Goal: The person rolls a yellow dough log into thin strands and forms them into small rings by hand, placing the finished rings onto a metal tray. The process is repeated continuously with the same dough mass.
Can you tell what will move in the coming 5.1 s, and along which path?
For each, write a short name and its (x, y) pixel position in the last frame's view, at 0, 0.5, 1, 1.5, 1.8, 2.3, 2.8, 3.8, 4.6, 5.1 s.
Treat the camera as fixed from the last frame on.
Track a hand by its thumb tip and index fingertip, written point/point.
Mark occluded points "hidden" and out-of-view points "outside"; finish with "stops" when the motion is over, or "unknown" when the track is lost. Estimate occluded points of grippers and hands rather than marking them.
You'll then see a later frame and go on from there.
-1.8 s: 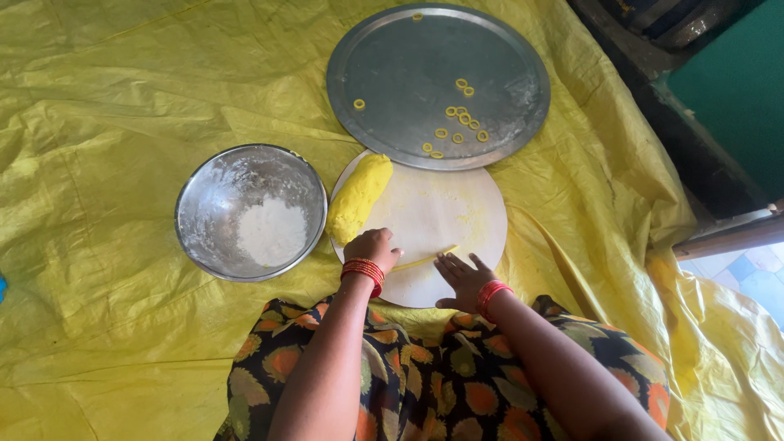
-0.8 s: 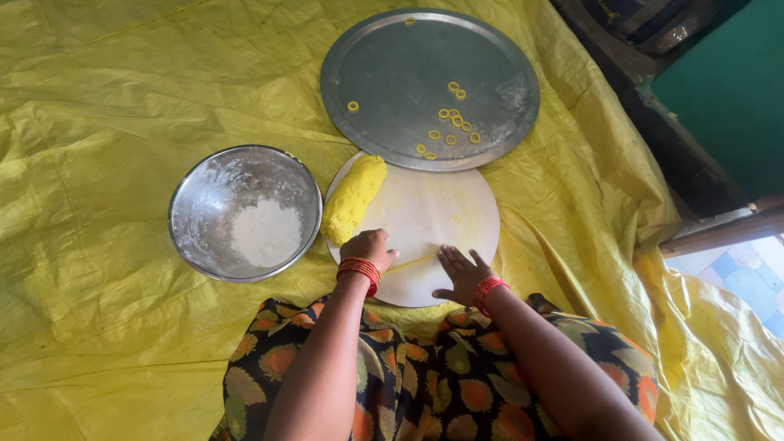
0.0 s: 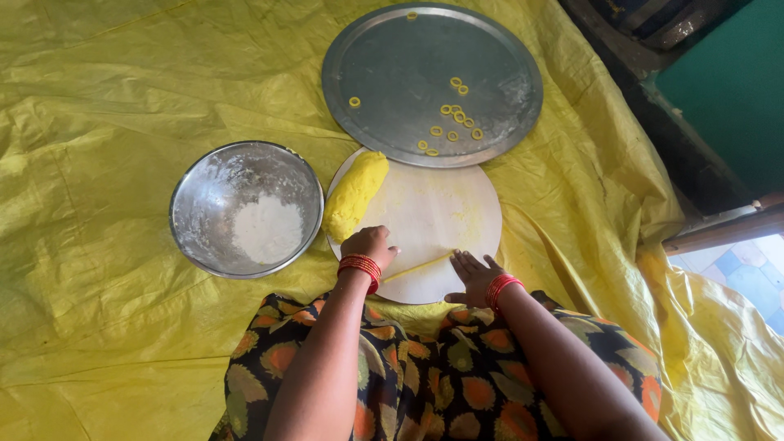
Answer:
thin yellow dough strand: (419, 267) (422, 263) (430, 261) (435, 260) (428, 257) (426, 242) (425, 245) (424, 249) (438, 247) (443, 252)
left hand: (398, 250)/(384, 238) (398, 249)/(384, 236) (403, 265)/(390, 266) (418, 261)/(419, 264) (426, 273)/(422, 256) (424, 250)/(422, 250) (425, 245)/(423, 243) (424, 243)/(421, 241) (420, 234)/(418, 232) (421, 235)/(419, 232)
right hand: (444, 298)/(451, 259) (443, 294)/(448, 254) (459, 255)/(457, 247) (454, 250)/(456, 250) (447, 248)/(449, 246) (446, 237)/(441, 232) (440, 237)/(435, 235) (433, 242)/(429, 230) (427, 241)/(423, 240) (429, 240)/(423, 240)

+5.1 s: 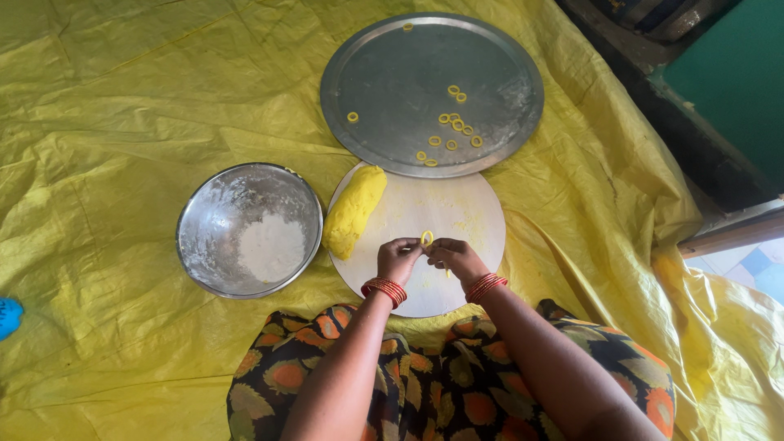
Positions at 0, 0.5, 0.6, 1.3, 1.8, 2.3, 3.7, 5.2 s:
right hand: (431, 252)/(425, 252) (445, 260)/(447, 262) (443, 262)/(445, 262) (448, 235)/(444, 220) (436, 246)/(434, 237) stops

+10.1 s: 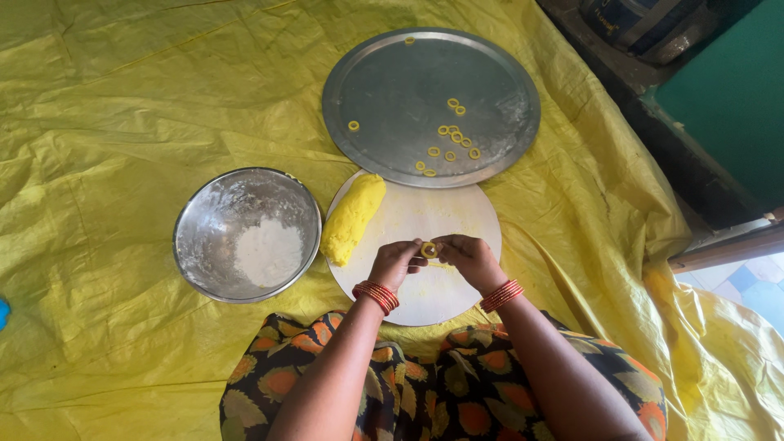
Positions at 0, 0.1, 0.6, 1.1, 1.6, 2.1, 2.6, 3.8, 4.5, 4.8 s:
small yellow dough ring: (429, 250) (431, 248) (431, 247) (433, 253) (443, 179) stops
left hand: (419, 241)/(426, 248) (418, 239)/(426, 247) (425, 243)/(429, 247) (429, 248)/(418, 234) (429, 248)/(421, 234) (424, 265)/(412, 253) (421, 281)/(407, 270) (418, 285)/(403, 272) (419, 297)/(406, 269) (413, 305)/(401, 276)
right hand: (441, 249)/(435, 244) (440, 247)/(434, 243) (436, 254)/(434, 243) (438, 257)/(441, 253) (462, 186)/(464, 177) (480, 248)/(482, 243) (458, 317)/(459, 273) (446, 314)/(448, 276) (431, 320)/(447, 274) (428, 306)/(444, 262)

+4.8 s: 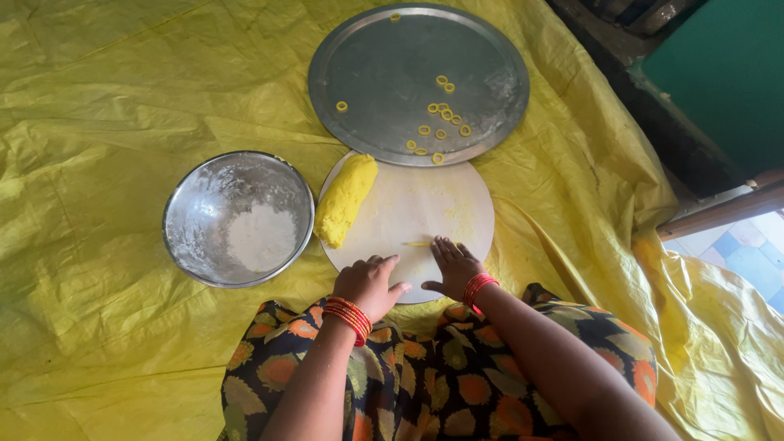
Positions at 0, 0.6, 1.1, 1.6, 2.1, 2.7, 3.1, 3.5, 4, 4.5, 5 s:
thin yellow dough strand: (430, 244) (428, 249) (426, 261) (423, 253) (423, 265) (420, 267) (420, 252) (417, 269) (420, 254) stops
right hand: (421, 286)/(435, 243) (412, 294)/(426, 248) (407, 314)/(416, 268) (401, 294)/(414, 249) (396, 315)/(405, 268) (402, 333)/(404, 284) (410, 297)/(420, 250) (410, 329)/(412, 278) (420, 301)/(428, 254) (422, 301)/(427, 258) (442, 300)/(444, 258)

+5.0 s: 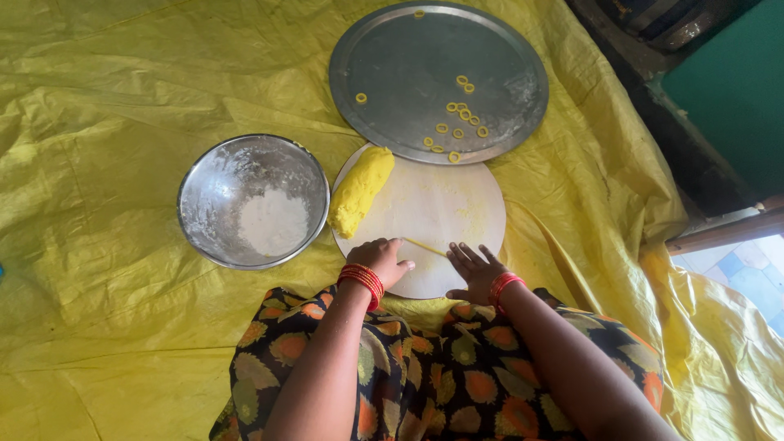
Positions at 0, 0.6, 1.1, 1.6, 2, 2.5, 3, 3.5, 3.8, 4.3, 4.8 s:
thin yellow dough strand: (428, 247) (427, 252) (430, 240) (430, 238) (429, 243) (431, 234) (431, 236) (437, 228) (436, 227) (434, 230) (429, 238)
left hand: (412, 264)/(398, 246) (412, 265)/(396, 250) (412, 265)/(394, 251) (412, 266)/(395, 250) (411, 266)/(394, 250) (411, 266)/(395, 250) (410, 266)/(394, 248) (411, 266)/(392, 256) (412, 267)/(394, 253) (418, 250)/(409, 230) (432, 241)/(433, 241)
right hand: (446, 295)/(450, 255) (443, 292)/(440, 258) (455, 275)/(457, 239) (452, 279)/(454, 244) (452, 287)/(454, 252) (452, 275)/(456, 238) (448, 279)/(451, 244) (467, 246)/(468, 220) (454, 240)/(455, 232) (450, 234)/(451, 232) (449, 227)/(445, 220)

